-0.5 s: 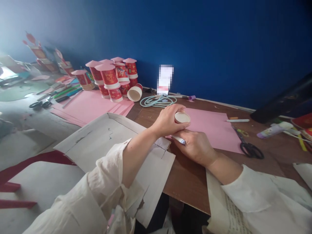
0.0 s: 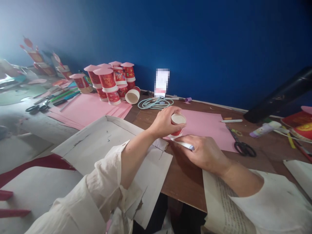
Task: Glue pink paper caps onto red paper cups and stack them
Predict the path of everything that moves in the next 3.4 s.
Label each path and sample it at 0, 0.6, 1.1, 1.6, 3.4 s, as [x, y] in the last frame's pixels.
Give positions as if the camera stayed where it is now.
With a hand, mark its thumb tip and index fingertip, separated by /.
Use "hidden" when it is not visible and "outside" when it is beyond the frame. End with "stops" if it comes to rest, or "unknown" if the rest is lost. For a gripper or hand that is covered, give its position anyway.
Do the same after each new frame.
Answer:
red paper cup: [177, 124] [175, 126] [145, 105] [141, 102] [140, 108]
white marker pen: [184, 144] [232, 130] [240, 127] [266, 137] hidden
pink paper sheet: [204, 129] [204, 129] [204, 129] [204, 129] [219, 119]
left hand: [184, 125]/[181, 111] [184, 124]/[182, 109] [147, 105]/[143, 94] [149, 103]/[147, 91] [187, 107]/[187, 110]
right hand: [179, 144]/[174, 142] [223, 126]/[220, 123] [229, 127]/[233, 117] [246, 134]/[253, 128] unknown

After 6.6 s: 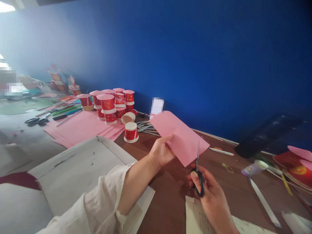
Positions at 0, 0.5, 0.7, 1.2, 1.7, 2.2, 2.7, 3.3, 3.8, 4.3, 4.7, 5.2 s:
left hand: [174, 135]/[177, 132] [182, 144]/[183, 139] [182, 146]/[183, 140] [184, 146]/[183, 138] stops

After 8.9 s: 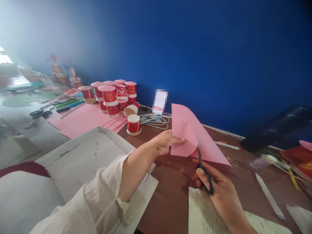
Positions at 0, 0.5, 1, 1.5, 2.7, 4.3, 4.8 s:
pink paper sheet: [193, 133] [194, 135] [194, 135] [193, 136] [202, 137] hidden [213, 148]
left hand: [190, 140]/[188, 137] [190, 141]/[188, 137] [188, 141]/[188, 137] [187, 141]/[187, 137] [185, 131]/[187, 133] unknown

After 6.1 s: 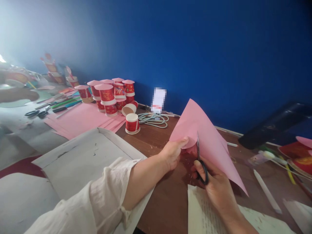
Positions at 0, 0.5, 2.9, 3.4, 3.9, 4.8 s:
pink paper sheet: [206, 137] [208, 139] hidden hidden [227, 164] [230, 165]
right hand: [194, 160]/[190, 157] [195, 161]/[191, 161] [196, 161]/[191, 157] [197, 162]/[193, 162] stops

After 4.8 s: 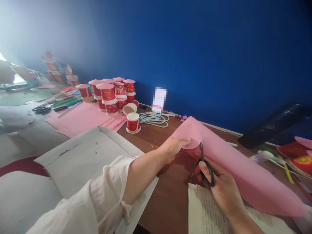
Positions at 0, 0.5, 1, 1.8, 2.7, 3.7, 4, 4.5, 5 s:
pink paper sheet: [230, 164] [234, 164] [237, 165] [238, 165] [239, 164] [239, 165] [239, 165] [239, 163] [239, 162]
left hand: [194, 137]/[196, 144] [194, 138]/[196, 143] [194, 138]/[193, 140] [193, 139]/[192, 140] [193, 138]/[193, 138] [191, 138]/[189, 140] [191, 137]/[189, 140] [192, 137]/[188, 139] [194, 136]/[189, 137]
right hand: [198, 162]/[193, 160] [199, 162]/[195, 165] [200, 163]/[195, 159] [200, 163]/[195, 158] [201, 163]/[196, 156] [200, 164]/[195, 160] [200, 164]/[196, 166] [200, 164]/[197, 166] [201, 164]/[196, 157]

